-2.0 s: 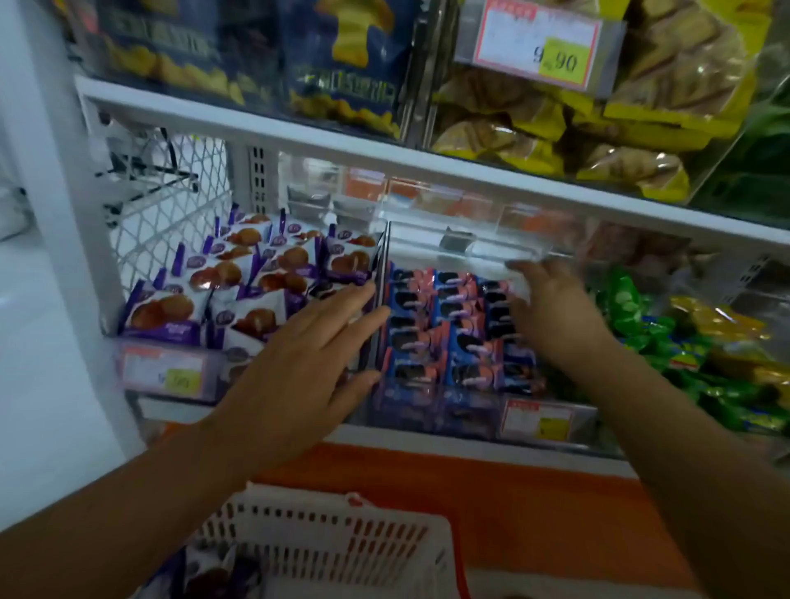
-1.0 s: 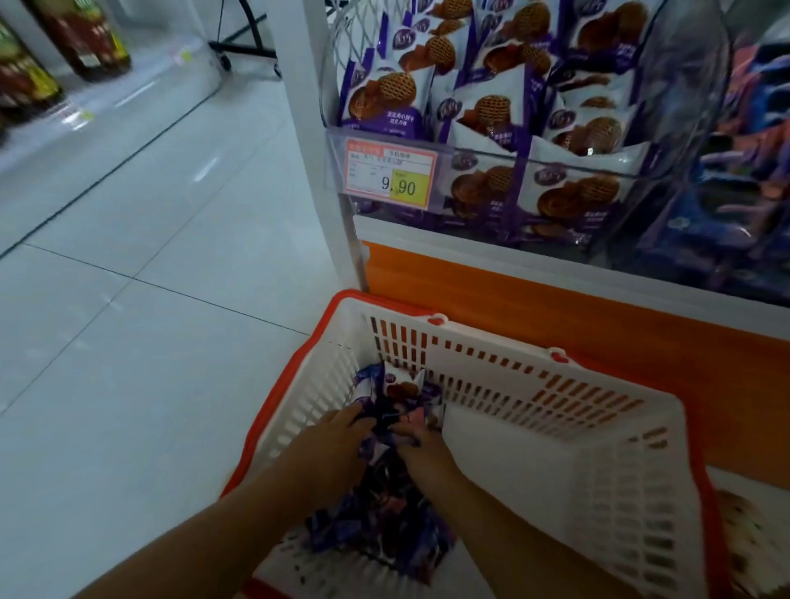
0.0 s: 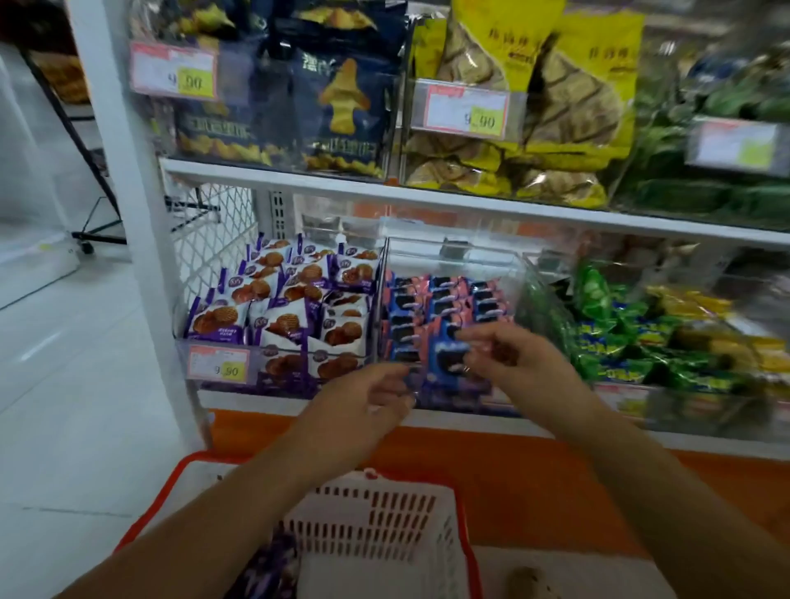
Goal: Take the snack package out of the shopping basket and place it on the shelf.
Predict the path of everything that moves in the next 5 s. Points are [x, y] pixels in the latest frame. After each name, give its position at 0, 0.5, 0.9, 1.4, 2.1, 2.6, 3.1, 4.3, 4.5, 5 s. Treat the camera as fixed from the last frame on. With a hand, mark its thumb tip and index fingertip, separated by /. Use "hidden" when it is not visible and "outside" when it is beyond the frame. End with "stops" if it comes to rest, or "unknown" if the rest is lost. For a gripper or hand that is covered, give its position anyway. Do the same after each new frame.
blue and pink cookie packet: [452, 353] [502, 337] [498, 335] hidden hidden [505, 343] [505, 343] [505, 343] [505, 343] hidden
blue and pink cookie packet: hidden hidden hidden outside outside [322, 558] [408, 484] [403, 428] [432, 379] [506, 348]
left hand: [415, 392]/[422, 355] [374, 404]/[388, 343] [365, 404]/[380, 350] outside outside [322, 544]/[330, 531] [402, 506]/[395, 443] [397, 444]/[394, 416] [424, 392]/[419, 357] [383, 394]/[390, 344]
right hand: [477, 345]/[465, 328] [519, 326]/[511, 318] [516, 325]/[502, 308] outside/[288, 586] outside [348, 562]/[334, 515] [417, 451]/[420, 445] [401, 430]/[405, 401] [437, 385]/[445, 376] [512, 347]/[501, 331]

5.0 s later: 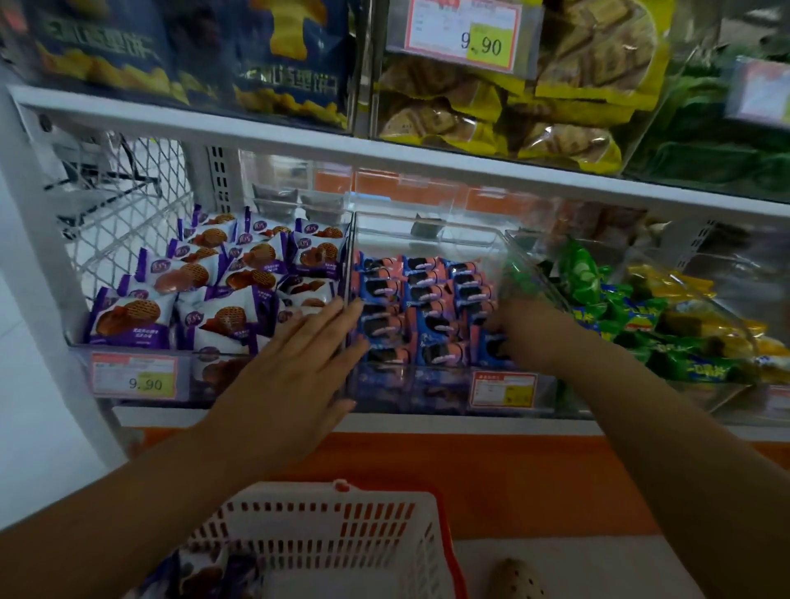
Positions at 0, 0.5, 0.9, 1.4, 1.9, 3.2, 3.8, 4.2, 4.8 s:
blue and pink cookie packet: hidden hidden outside outside outside [506, 340] [498, 346] stops
left hand: [351, 406]/[358, 343] [275, 501]/[303, 454] outside outside outside [360, 418]/[367, 344] [321, 440]/[341, 388] outside outside
right hand: [497, 340]/[484, 322] [460, 323]/[445, 299] outside outside [294, 575]/[285, 573] [522, 344]/[504, 323] [502, 295]/[486, 274] outside outside

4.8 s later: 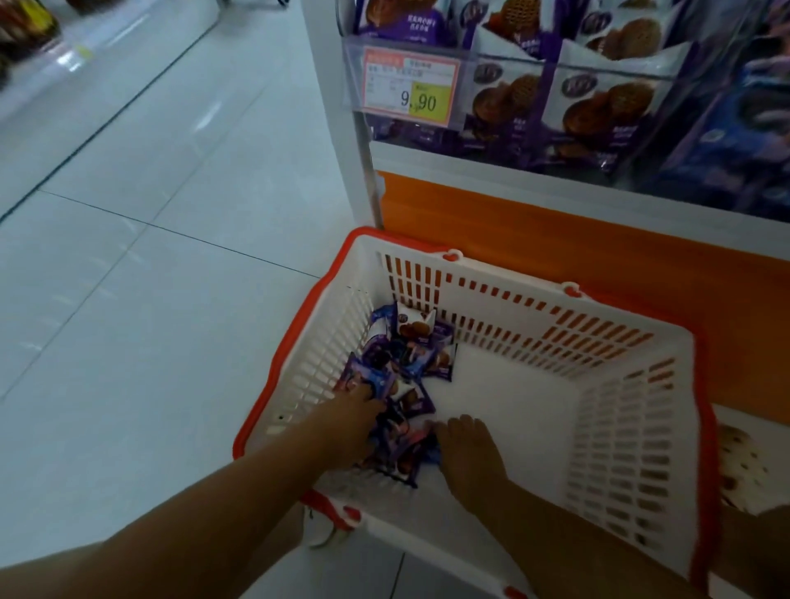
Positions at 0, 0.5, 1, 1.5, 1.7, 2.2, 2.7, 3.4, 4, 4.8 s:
blue and pink cookie packet: [423, 442] [451, 378] [502, 361] [759, 134] outside outside outside stops
blue and pink cookie packet: hidden hidden hidden hidden hidden hidden hidden hidden [408, 394] [519, 368]
left hand: [380, 439]/[386, 397] [450, 394]/[448, 398] [507, 366]/[506, 346] [707, 126]/[720, 91] outside outside [692, 7]/outside [370, 405]/[371, 355] [394, 402]/[397, 367] [499, 375]/[497, 374]
right hand: [443, 498]/[443, 454] [446, 401]/[465, 370] [525, 369]/[514, 334] outside outside outside outside [425, 414]/[426, 375] [414, 411]/[414, 391] [505, 382]/[515, 351]

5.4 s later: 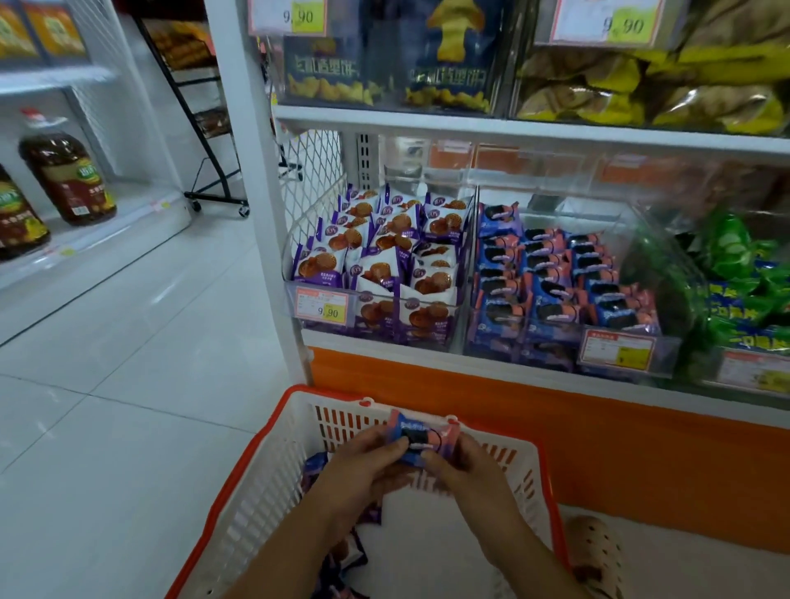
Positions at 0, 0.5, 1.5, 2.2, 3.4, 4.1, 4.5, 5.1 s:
blue and pink cookie packet: [422, 438] [540, 202] [501, 226] stops
blue and pink cookie packet: hidden hidden hidden [328, 593] [433, 464] [527, 228] [505, 239] [505, 246]
left hand: [409, 433]/[414, 425] [477, 252]/[480, 212] [368, 401]/[375, 385] [309, 593]/[317, 556] [428, 457]/[429, 443] [488, 279]/[493, 229] [482, 282]/[489, 233] [327, 527]/[332, 489]
right hand: [420, 440]/[426, 428] [536, 210]/[559, 202] [411, 367]/[398, 351] [324, 598]/outside [436, 461]/[443, 422] [528, 236]/[532, 218] [509, 241]/[513, 220] [388, 512]/[389, 488]

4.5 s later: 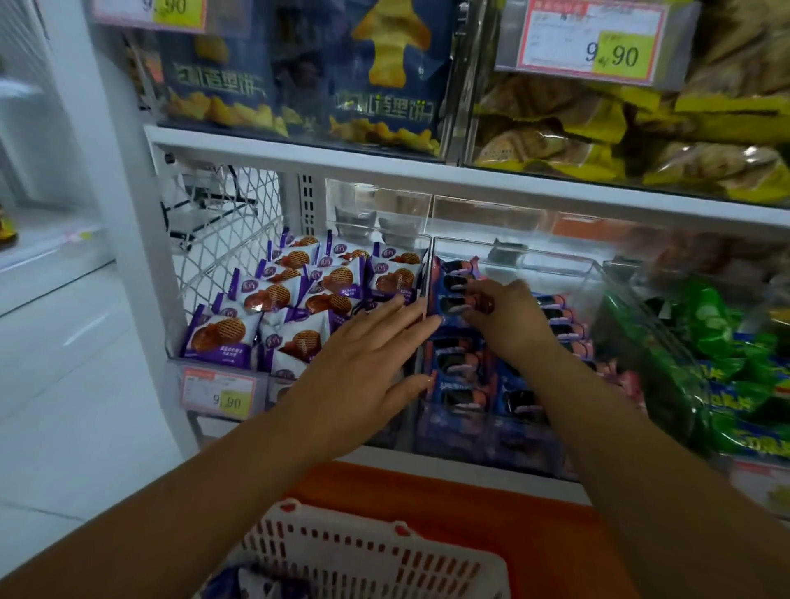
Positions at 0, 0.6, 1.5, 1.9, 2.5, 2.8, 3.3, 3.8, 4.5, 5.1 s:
purple and white biscuit packet: hidden hidden outside outside [311, 359] [380, 263] [381, 289] stops
left hand: [432, 374]/[441, 307] outside outside outside/[300, 590] [278, 378]/[286, 328] [299, 339]/[311, 287] [309, 330]/[322, 290] outside/[266, 562] outside outside
right hand: [467, 308]/[472, 282] outside outside outside/[316, 575] [329, 357]/[334, 323] [391, 260]/[396, 236] [386, 290]/[395, 271] [287, 570]/[284, 550] outside outside/[293, 590]

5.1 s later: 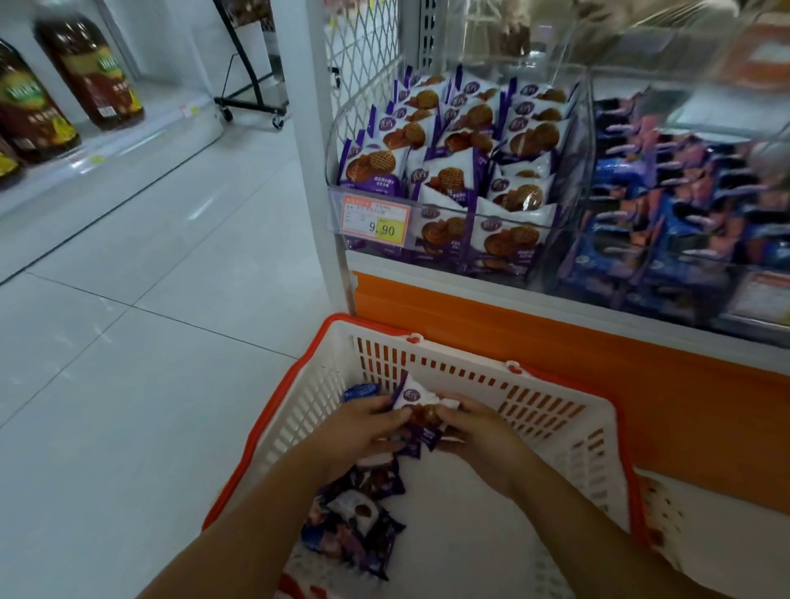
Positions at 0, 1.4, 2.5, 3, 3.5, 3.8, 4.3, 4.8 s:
purple and white biscuit packet: [422, 411] [531, 140] stops
purple and white biscuit packet: hidden hidden [391, 467] [431, 420] [452, 407] [481, 307] [528, 174] [533, 183]
left hand: [412, 411]/[416, 404] [465, 175]/[477, 147] [371, 444]/[373, 450] [425, 426]/[419, 395] [444, 404]/[451, 387] [472, 310]/[471, 279] [457, 187]/[459, 147] [425, 230]/[444, 212]
right hand: [437, 406]/[426, 394] [526, 131]/[524, 114] [389, 469]/[401, 462] [444, 429]/[451, 404] [465, 403]/[476, 373] [493, 315]/[501, 302] [536, 150]/[521, 135] [502, 233]/[490, 221]

